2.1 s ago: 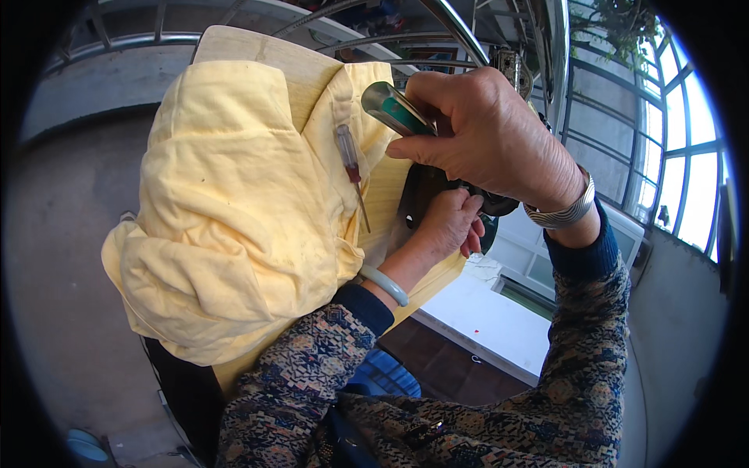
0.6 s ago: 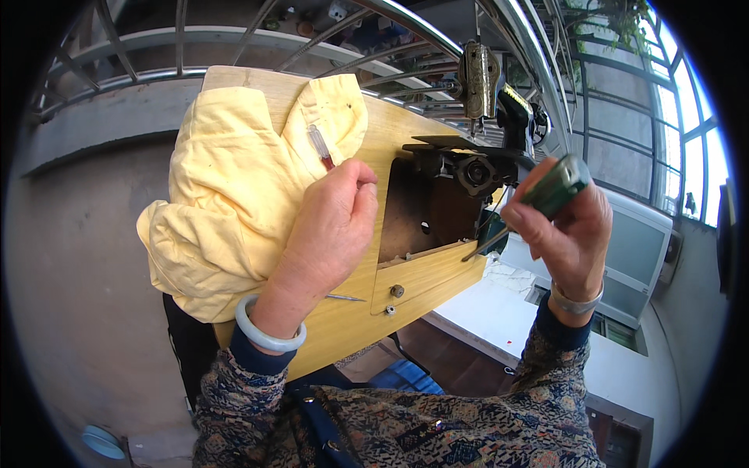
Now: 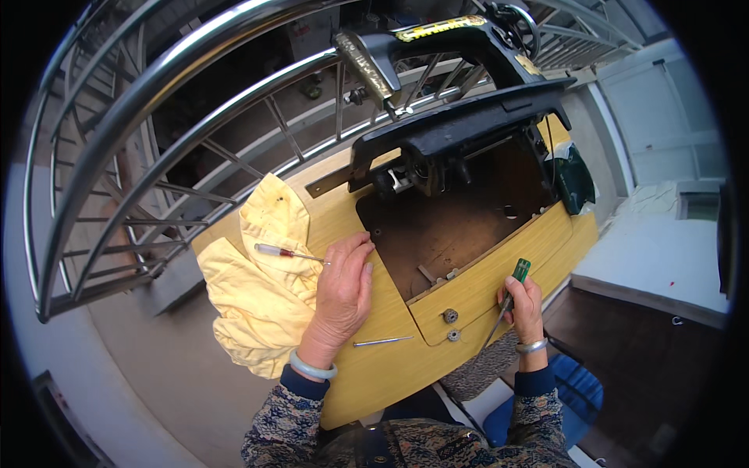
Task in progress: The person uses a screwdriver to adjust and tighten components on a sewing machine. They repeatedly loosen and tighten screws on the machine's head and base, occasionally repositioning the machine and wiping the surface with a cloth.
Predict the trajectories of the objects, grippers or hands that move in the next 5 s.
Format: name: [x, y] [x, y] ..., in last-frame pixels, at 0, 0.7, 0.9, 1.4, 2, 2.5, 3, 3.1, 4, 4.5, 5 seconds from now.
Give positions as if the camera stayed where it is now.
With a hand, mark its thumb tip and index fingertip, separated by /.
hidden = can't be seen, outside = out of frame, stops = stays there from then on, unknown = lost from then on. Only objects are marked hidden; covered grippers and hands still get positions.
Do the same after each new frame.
green-handled screwdriver: [509, 296] [506, 301] [508, 297] [508, 294] [503, 302] [500, 298] [511, 281] [514, 279] [505, 277] [508, 272] [514, 277]
left hand: [366, 265]/[369, 245] [366, 272]/[366, 242] [366, 271]/[365, 242] [364, 268]/[367, 242] [360, 268]/[365, 245] [366, 270]/[369, 244] [393, 264]/[386, 240] [397, 262]/[390, 240] [395, 258]/[386, 238] [395, 259]/[385, 239] [397, 264]/[390, 244]
right hand: [511, 276]/[506, 294] [501, 290]/[501, 297] [502, 291]/[502, 296] [503, 286]/[504, 296] [494, 295]/[501, 301] [493, 291]/[497, 298] [507, 266]/[503, 277] [513, 263]/[509, 273] [505, 256]/[500, 268] [503, 256]/[500, 267] [510, 262]/[506, 271]

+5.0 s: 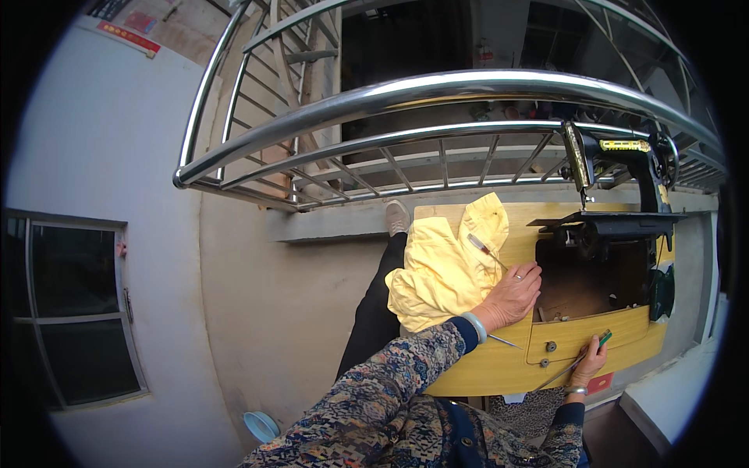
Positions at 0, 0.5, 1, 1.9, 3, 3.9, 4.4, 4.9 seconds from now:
green-handled screwdriver: [593, 349] [588, 352] [590, 352] [591, 333] [499, 220] [513, 217] [506, 214] [505, 216]
left hand: [536, 294]/[539, 278] [531, 296]/[538, 278] [532, 296]/[538, 279] [533, 295]/[541, 282] [532, 252]/[537, 235] [506, 229]/[508, 202] stops
right hand: [596, 336]/[590, 342] [593, 339]/[587, 345] [593, 339]/[587, 346] [582, 330]/[587, 332] [507, 245]/[495, 211] [522, 235]/[510, 212] [519, 230]/[505, 210] [518, 232]/[502, 211]

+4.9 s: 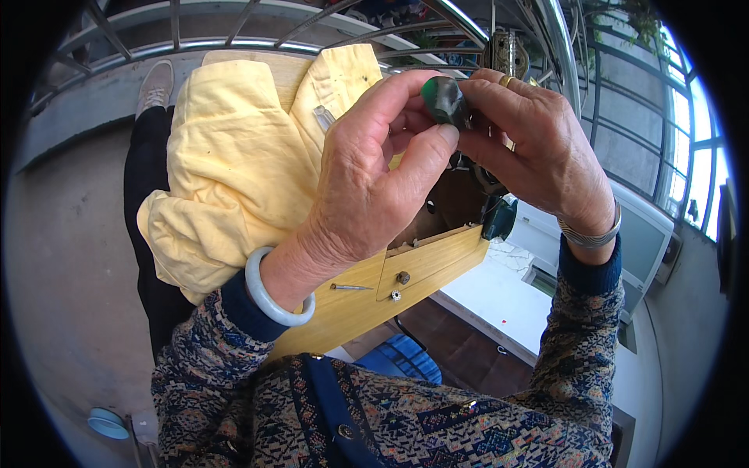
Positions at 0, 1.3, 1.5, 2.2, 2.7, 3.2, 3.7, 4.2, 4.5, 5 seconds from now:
green-handled screwdriver: [448, 105] [486, 120] [481, 117] [476, 113] [473, 113] [470, 110] stops
left hand: [440, 128]/[453, 84] [470, 166]/[487, 117] [467, 165]/[482, 112] stops
right hand: [458, 142]/[447, 94] [489, 158]/[489, 108] [487, 159]/[485, 108] [480, 155]/[477, 105] [479, 153]/[474, 103] [475, 150]/[468, 106] stops

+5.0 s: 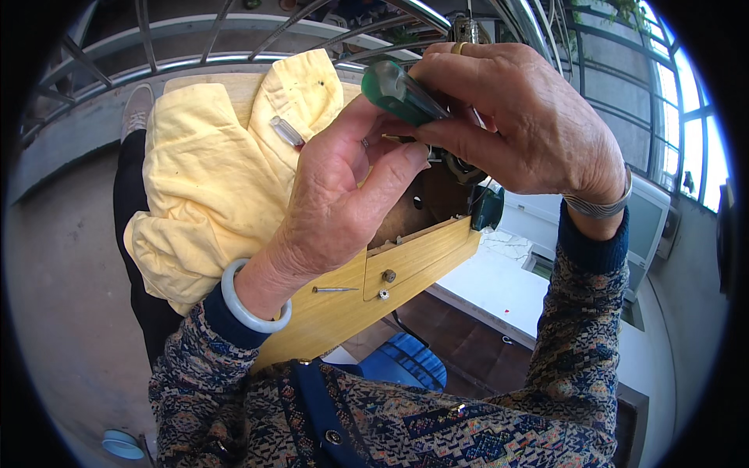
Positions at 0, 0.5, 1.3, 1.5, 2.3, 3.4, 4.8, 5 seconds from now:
green-handled screwdriver: [412, 99] [414, 100] [410, 101] [403, 111] [397, 108] [396, 120] [390, 124] [388, 124]
left hand: [416, 150]/[427, 103] [419, 152]/[427, 103] [419, 151]/[427, 105] [420, 139]/[417, 103] [379, 93]/[384, 98] [398, 107]/[390, 98] [388, 101]/[369, 106] [386, 98]/[365, 103]
right hand: [421, 136]/[407, 93] [426, 136]/[409, 93] [425, 137]/[411, 98] [414, 138]/[401, 97] [405, 135]/[393, 97] [409, 151]/[400, 110] [400, 156]/[387, 111] [391, 151]/[385, 110]

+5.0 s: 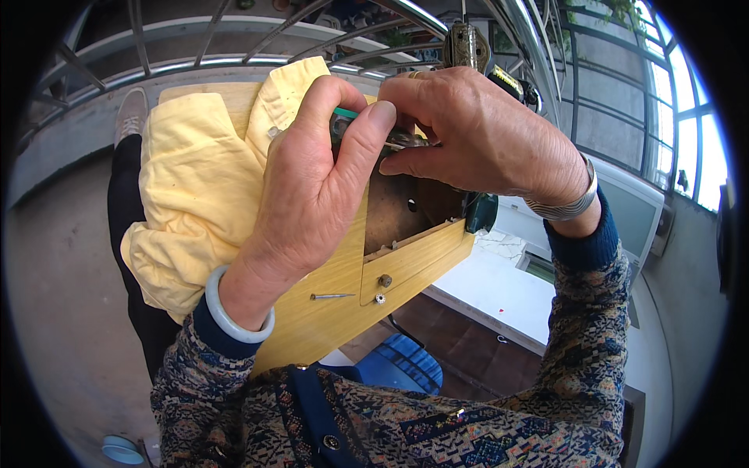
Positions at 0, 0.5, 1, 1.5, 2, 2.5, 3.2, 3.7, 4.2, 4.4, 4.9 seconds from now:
left hand: [386, 111]/[364, 115] [385, 111]/[364, 115] [394, 117]/[378, 107] [384, 118]/[366, 117] [387, 120]/[366, 123] [390, 116]/[365, 120] [383, 119]/[359, 117] stops
right hand: [389, 163]/[383, 121] [395, 161]/[391, 128] [401, 168]/[393, 131] [395, 163]/[395, 128] [397, 160]/[392, 118] [398, 154]/[396, 117] [392, 153]/[394, 122] [396, 153]/[400, 116] [390, 152]/[385, 114] [383, 154]/[383, 122] [390, 150]/[393, 119]

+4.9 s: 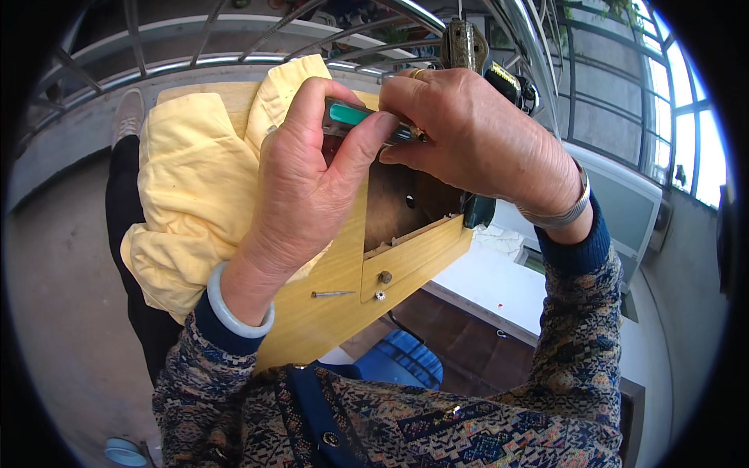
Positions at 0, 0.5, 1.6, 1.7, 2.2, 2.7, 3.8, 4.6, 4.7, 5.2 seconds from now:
left hand: [384, 120]/[360, 111] [370, 119]/[358, 100] [378, 113]/[381, 81] [375, 112]/[377, 79] [372, 105]/[365, 116] [370, 104]/[361, 114] [367, 106]/[350, 112] [374, 110]/[354, 112] stops
right hand: [389, 147]/[392, 117] [397, 150]/[385, 120] [399, 166]/[382, 114] [401, 163]/[384, 121] [399, 174]/[381, 130] [392, 168]/[382, 125] [381, 156]/[381, 107] [394, 158]/[384, 122] [382, 153]/[381, 117] [387, 152]/[381, 116]

